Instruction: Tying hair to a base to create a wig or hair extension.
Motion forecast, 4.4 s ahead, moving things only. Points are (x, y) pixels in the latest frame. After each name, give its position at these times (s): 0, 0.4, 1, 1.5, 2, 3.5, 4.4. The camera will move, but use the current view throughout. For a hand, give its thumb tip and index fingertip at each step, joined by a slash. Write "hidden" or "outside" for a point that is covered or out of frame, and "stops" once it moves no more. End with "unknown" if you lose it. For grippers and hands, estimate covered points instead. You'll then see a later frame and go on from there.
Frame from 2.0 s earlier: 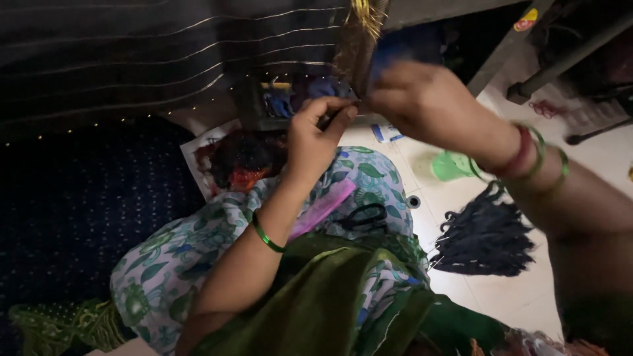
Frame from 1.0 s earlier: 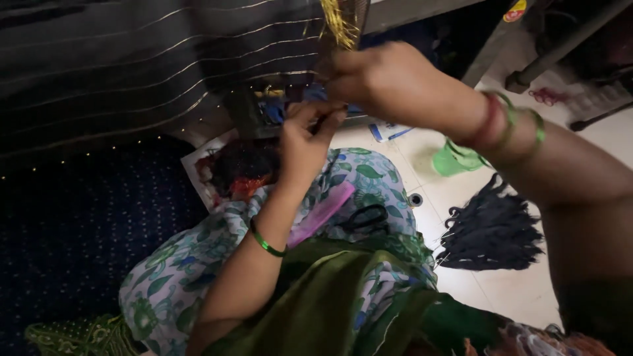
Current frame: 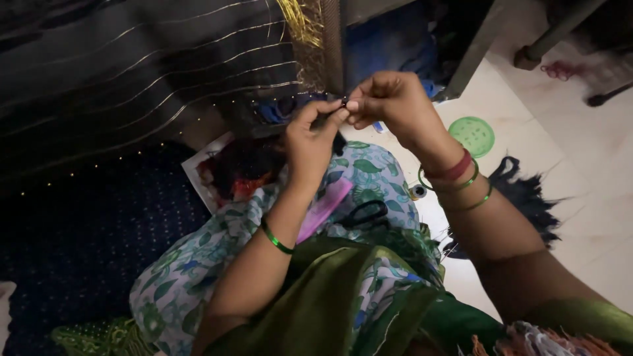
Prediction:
black thread bundle: (338, 138) (330, 133) (333, 136) (315, 130) (332, 151) (335, 150) (327, 138)
black sari with gold border: (173, 74) (169, 76) (161, 82) (170, 79) (163, 81) (170, 80) (167, 85)
short gold thread: (345, 103) (339, 117) (334, 103) hidden hidden (343, 112) (344, 112)
left hand: (344, 111)/(337, 105) (321, 101)/(317, 102) (334, 116)/(328, 114) (334, 119)/(332, 110) (327, 117)/(319, 115) (337, 120)/(337, 111) (332, 102)/(320, 104)
right hand: (353, 101)/(352, 102) (352, 101)/(348, 101) (340, 109)/(343, 111) (349, 110)/(341, 102) (336, 122)/(323, 112) (348, 121)/(350, 122) (348, 121)/(359, 101)

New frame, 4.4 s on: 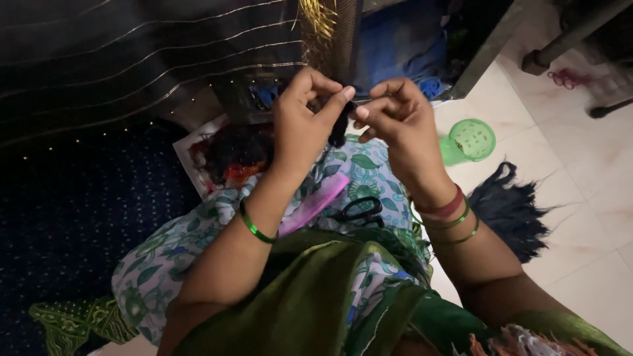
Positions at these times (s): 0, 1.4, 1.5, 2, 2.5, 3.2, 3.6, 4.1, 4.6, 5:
black thread bundle: (340, 127) (334, 132) (334, 143) (337, 121) (353, 126) (349, 129) (320, 126) (344, 139) (333, 139) (345, 138)
short gold thread: (360, 101) (352, 106) (351, 101) (356, 105) (352, 108) (350, 108) (346, 106) (335, 103) (354, 112) (351, 109)
left hand: (349, 89)/(336, 91) (343, 95)/(331, 89) (357, 110)/(340, 83) (336, 127)/(317, 106) (334, 111)/(331, 107) (340, 112)/(334, 114) (347, 117)/(344, 112) (336, 111)/(325, 109) (352, 118)/(346, 112) (334, 106)/(336, 104)
right hand: (363, 111)/(376, 90) (358, 118)/(357, 110) (360, 116)/(360, 111) (369, 112)/(371, 109) (374, 112)/(371, 108) (369, 113)/(365, 105) (358, 110)/(357, 105) (346, 113)/(336, 101) (362, 127)/(358, 107) (372, 104)/(382, 104)

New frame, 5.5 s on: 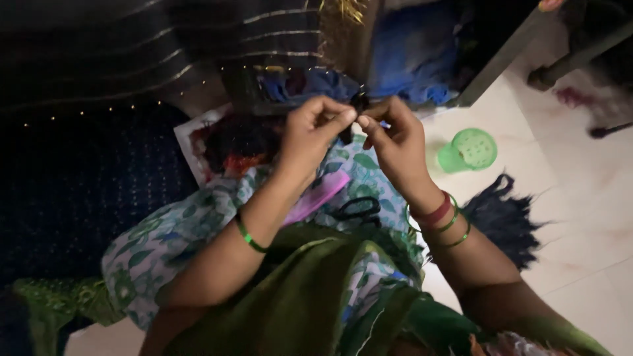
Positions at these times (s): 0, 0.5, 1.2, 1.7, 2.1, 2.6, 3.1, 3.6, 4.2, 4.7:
black thread bundle: (348, 129) (346, 113) (345, 110) (345, 117) (345, 119) (345, 122) (347, 112) (345, 115) (313, 189) (293, 181)
black-handled scissors: (350, 211) (358, 206) (415, 192) (417, 160) (444, 144) (439, 120) (404, 98) (407, 100) (386, 227) (372, 224)
black sari with gold border: (188, 47) (177, 63) (195, 54) (193, 52) (192, 54) (194, 51) (194, 54) (194, 49) (150, 72) (150, 72)
left hand: (351, 115)/(348, 113) (346, 105)/(343, 102) (334, 85)/(327, 87) (337, 91)/(335, 95) (360, 71)/(369, 68) (350, 91)/(360, 95) (350, 96)/(360, 99) (348, 91)/(357, 95) (307, 188)/(315, 193) (270, 172)/(284, 175)
right hand: (365, 116)/(370, 117) (373, 228)/(361, 216) (421, 246)/(432, 236) (425, 206)/(439, 200) (458, 198)/(471, 189) (451, 169)/(474, 147) (423, 148)/(452, 114) (433, 145)/(448, 124) (404, 236)/(394, 227) (336, 172)/(323, 163)

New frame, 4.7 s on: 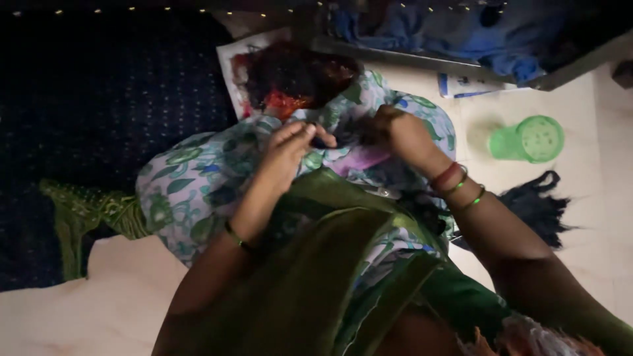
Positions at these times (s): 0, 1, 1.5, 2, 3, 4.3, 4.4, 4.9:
black thread bundle: (331, 140) (380, 118) (543, 126) (515, 126) (466, 84) (452, 104) (454, 123) (441, 100)
black sari with gold border: (148, 6) (148, 6) outside outside outside outside outside outside
left hand: (311, 126)/(323, 133) (377, 139)/(370, 140) (437, 54)/(430, 32) (439, 38)/(441, 42) (439, 88)/(440, 81) (469, 67)/(475, 88) (477, 76)/(479, 93) (466, 61)/(465, 84)
right hand: (377, 139)/(365, 127) (416, 83)/(419, 81) (603, 96)/(601, 100) (540, 93)/(541, 92) (485, 77)/(480, 63) (520, 65)/(537, 57) (532, 57)/(560, 50) (533, 34)/(556, 35)

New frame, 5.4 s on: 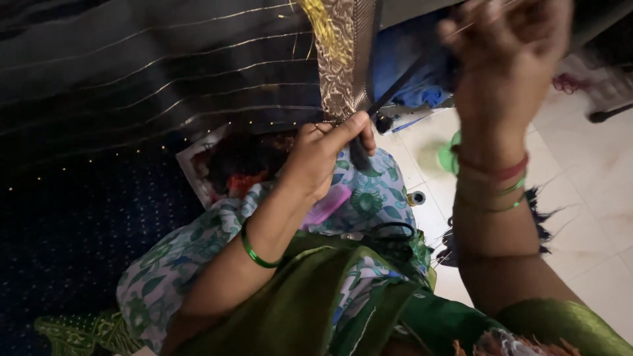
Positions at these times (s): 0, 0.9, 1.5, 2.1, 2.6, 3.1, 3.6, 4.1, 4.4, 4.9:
black thread bundle: (381, 104) (362, 159) (344, 143) (368, 147) (340, 146) (343, 136) (346, 138) (322, 117) (333, 119) (338, 128)
pink comb: (325, 206) (325, 206) (325, 206) (325, 206) (325, 206) (325, 206) (325, 206) (298, 215) (306, 211) (396, 143)
black sari with gold border: (188, 74) (191, 73) (180, 62) (187, 61) (188, 62) (181, 56) (203, 89) (186, 92) (176, 93) (185, 73)
left hand: (359, 117)/(368, 132) (349, 131)/(351, 122) (338, 129)/(338, 123) (351, 111)/(349, 115) (338, 125)/(347, 123) (342, 136)/(347, 126) (345, 110)/(352, 110) (328, 92)/(342, 101) (328, 85)/(340, 91) (339, 95)/(350, 103)
right hand: (490, 5)/outside (413, 173)/(406, 179) (356, 109)/(347, 122) (380, 127)/(352, 147) (342, 165)/(338, 186) (353, 107)/(347, 118) (358, 133)/(350, 143) (312, 225)/(301, 219) (322, 209)/(307, 203) (398, 138)/(374, 133)

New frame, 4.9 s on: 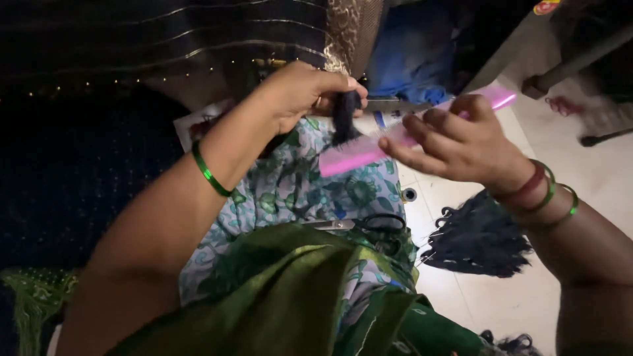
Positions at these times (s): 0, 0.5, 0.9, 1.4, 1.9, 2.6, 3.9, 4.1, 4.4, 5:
black thread bundle: (344, 117) (327, 135) (342, 111) (345, 144) (361, 138) (351, 126) (344, 116) (329, 114) (341, 122) (340, 122)
pink comb: (410, 133) (399, 96) (339, 209) (317, 213) stops
black sari with gold border: (188, 38) (179, 45) (176, 31) (166, 16) (157, 4) (148, 3) (174, 34) (174, 47) (180, 46) (187, 50)
short gold thread: hidden hidden hidden hidden hidden outside (320, 62) (318, 74) (343, 94) (344, 90)
left hand: (349, 82)/(358, 92) (347, 84)/(355, 94) (348, 91)/(355, 99) (348, 117)/(350, 114) (359, 103)/(370, 107) (364, 98)/(366, 100) (337, 85)/(349, 88) (326, 81)/(338, 80) (350, 95)/(360, 96) (348, 89)/(361, 95)
right hand: (406, 132)/(383, 124) (412, 99)/(399, 85) (350, 219)/(336, 209) (357, 83)/(347, 99) (366, 116)/(355, 129) outside (441, 129)/(434, 132) (558, 118)/(554, 119) (367, 137)/(357, 105) (346, 157)/(350, 112)

